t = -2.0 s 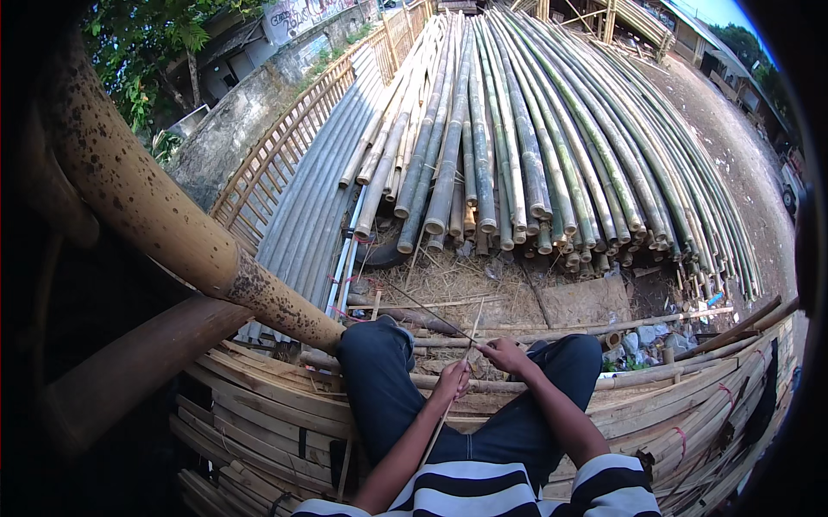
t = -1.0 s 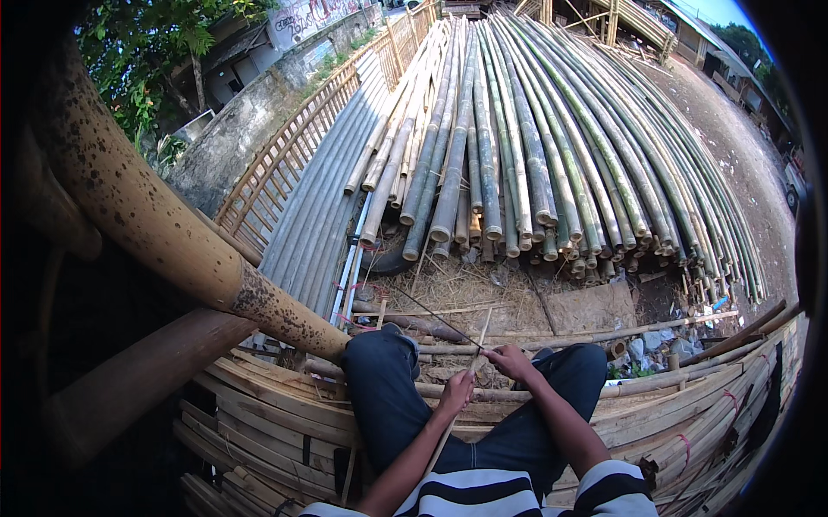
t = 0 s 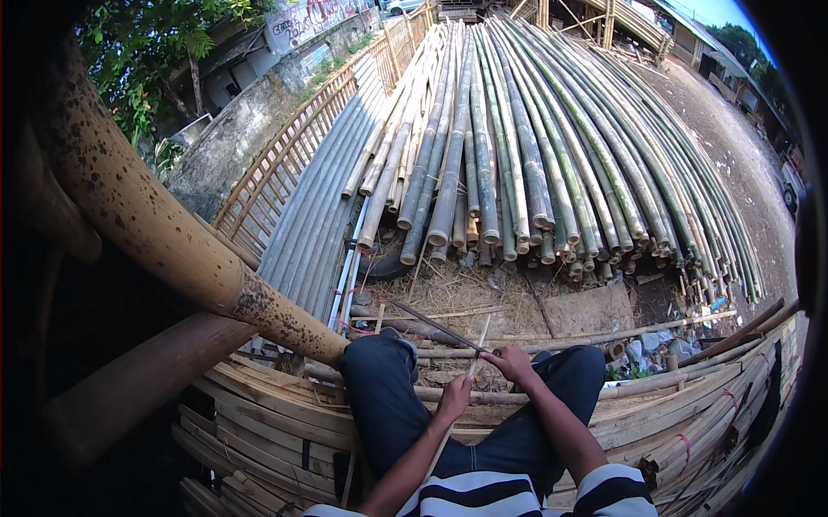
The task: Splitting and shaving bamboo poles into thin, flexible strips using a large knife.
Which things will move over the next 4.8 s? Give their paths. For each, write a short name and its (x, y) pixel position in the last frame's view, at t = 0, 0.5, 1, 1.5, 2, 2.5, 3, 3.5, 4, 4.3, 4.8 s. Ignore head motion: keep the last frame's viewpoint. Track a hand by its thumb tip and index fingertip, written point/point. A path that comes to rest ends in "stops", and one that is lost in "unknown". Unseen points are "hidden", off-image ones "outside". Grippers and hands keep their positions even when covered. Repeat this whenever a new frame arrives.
long machete knife: (446, 331) (438, 342) (463, 310) (520, 286) (515, 295) (529, 293) (447, 319) (453, 326) (441, 327) (474, 302) (441, 329)
thin bamboo strip: (461, 396) (460, 397) (464, 394) (462, 402) (465, 414) (469, 396) (456, 393) (458, 393) (456, 395) (453, 409) (459, 393)
left hand: (471, 374)/(469, 386) (468, 377)/(472, 390) (470, 373)/(474, 385) (474, 374)/(483, 384) (481, 381)/(492, 392) (474, 376)/(475, 391) (461, 372)/(464, 383) stops
right hand: (482, 356)/(498, 363) (478, 361)/(496, 371) (486, 341)/(500, 360) (520, 321)/(522, 339) (499, 342)/(503, 346) (510, 329)/(515, 338) (483, 353)/(496, 365) (482, 355)/(498, 370) (475, 356)/(493, 366) (493, 337)/(502, 362) (475, 360)/(486, 375)

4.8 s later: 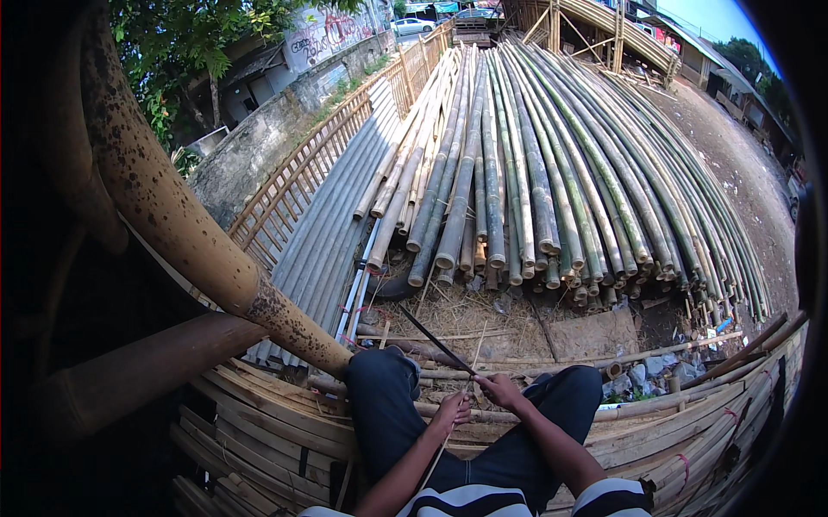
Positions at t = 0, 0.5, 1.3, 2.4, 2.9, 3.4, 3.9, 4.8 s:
long machete knife: (442, 346) (449, 335) (437, 353) (441, 356) (496, 322) (493, 315) (446, 346) (446, 349)
right hand: (475, 377)/(486, 393) (481, 368)/(490, 383) (473, 378)/(488, 390) (478, 382)/(489, 380) (506, 353)/(512, 377) (504, 353)/(509, 372) (483, 373)/(502, 384) (482, 370)/(503, 379)

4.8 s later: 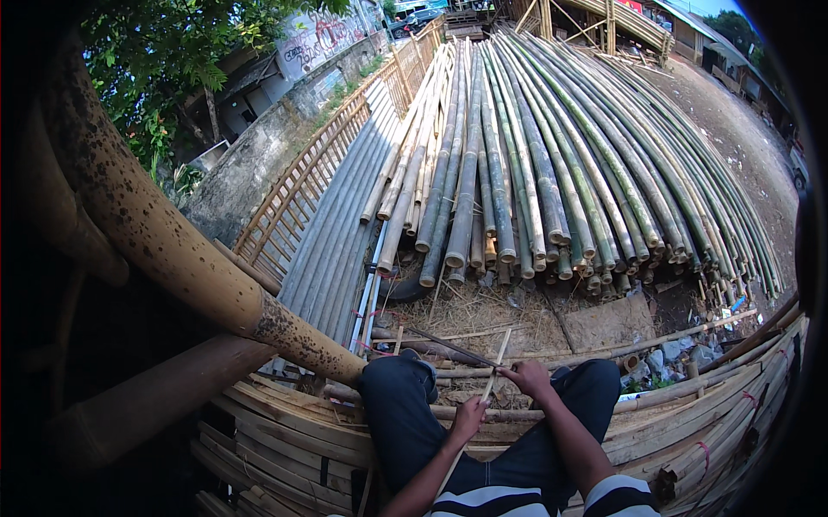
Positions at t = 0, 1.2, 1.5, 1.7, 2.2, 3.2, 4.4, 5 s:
long machete knife: (461, 350) (457, 358) (488, 329) (458, 362) (450, 364) (455, 354) (457, 352) (535, 301)
right hand: (499, 370)/(520, 377) (497, 377)/(515, 381) (510, 359)/(520, 376) (494, 380)/(516, 381) (490, 380)/(509, 384) (497, 373)/(515, 379) (499, 372)/(519, 381) (541, 336)/(536, 363)

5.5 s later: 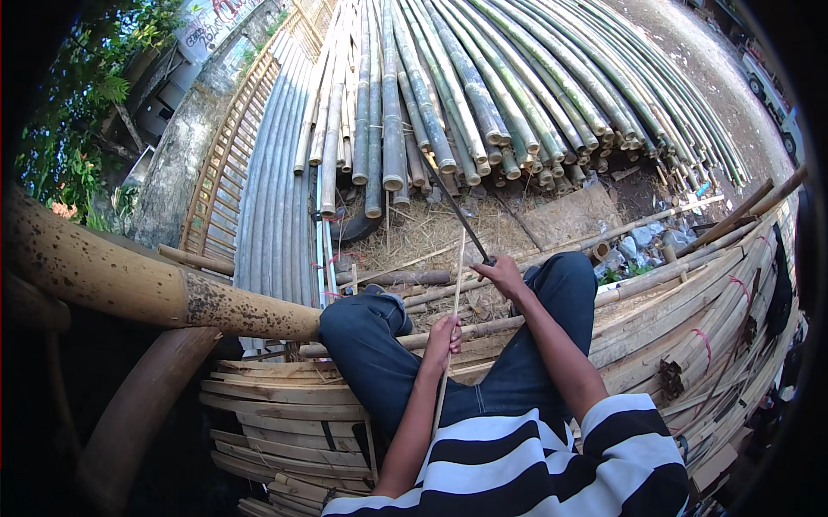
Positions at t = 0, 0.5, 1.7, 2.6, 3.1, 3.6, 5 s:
long machete knife: (462, 218) (416, 269) (416, 287) (443, 233) (429, 251) (470, 224) (495, 213)
right hand: (472, 266)/(483, 274) (459, 290)/(491, 296) (458, 300)/(487, 302) (471, 262)/(490, 278) (468, 272)/(494, 281) (483, 249)/(498, 269) (501, 242)/(512, 262)

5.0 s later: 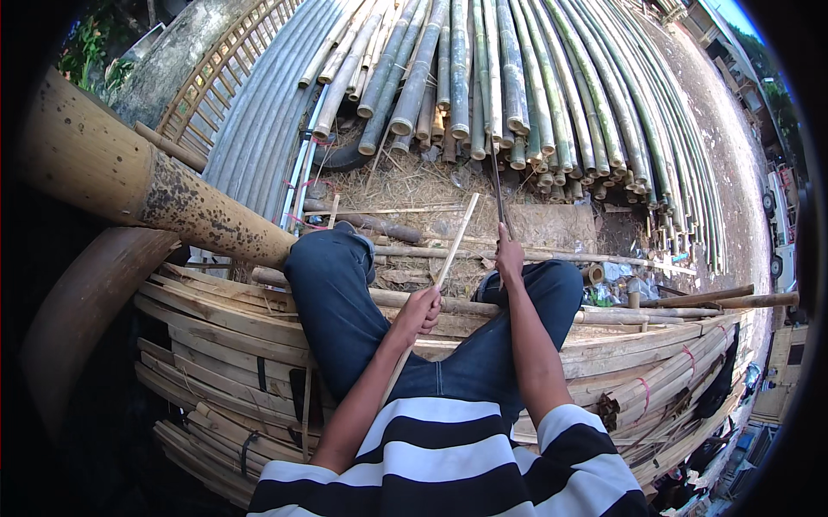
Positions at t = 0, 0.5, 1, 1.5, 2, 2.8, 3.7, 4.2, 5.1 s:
long machete knife: (498, 196) (457, 202) (444, 196) (398, 240) (402, 230) (486, 184) (426, 208) (412, 228) (416, 224)
thin bamboo strip: (433, 297) (435, 297) (428, 305) (423, 303) (430, 304) (443, 298) (426, 303) (425, 305) (421, 310)
right hand: (495, 227)/(497, 250) (476, 242)/(486, 256) (469, 239)/(483, 254) (444, 265)/(462, 274) (451, 257)/(468, 270) (493, 223)/(489, 251) (461, 248)/(476, 258) (457, 251)/(476, 256) (454, 245)/(474, 256)

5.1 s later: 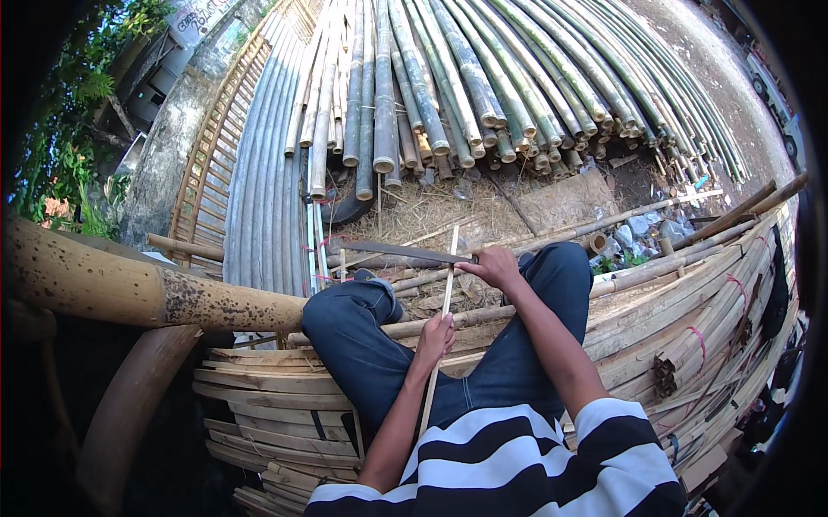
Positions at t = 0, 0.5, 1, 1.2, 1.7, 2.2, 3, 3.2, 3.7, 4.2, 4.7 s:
long machete knife: (417, 253) (454, 198) (481, 194) (478, 187) (425, 223) (449, 215) (436, 214) (414, 235) (467, 181) (430, 229) (454, 208)
thin bamboo strip: (441, 331) (445, 323) (449, 312) (441, 315) (443, 321) (439, 324) (432, 322) (441, 321) (437, 320) (450, 331) (450, 326)
left hand: (447, 314)/(450, 327) (442, 302)/(454, 317) (443, 306)/(451, 322) (433, 301)/(447, 315) (445, 308)/(452, 322) (439, 304)/(447, 319) (433, 303)/(440, 319) (438, 305)/(444, 321) (436, 302)/(444, 318) (456, 312)/(458, 323) (454, 310)/(457, 323)
right hand: (456, 262)/(483, 264) (477, 237)/(487, 260) (492, 228)/(497, 254) (490, 222)/(488, 249) (464, 250)/(482, 256) (474, 239)/(487, 259) (469, 240)/(484, 258) (459, 253)/(481, 259) (488, 222)/(486, 254) (462, 258)/(488, 271) (477, 244)/(492, 259)

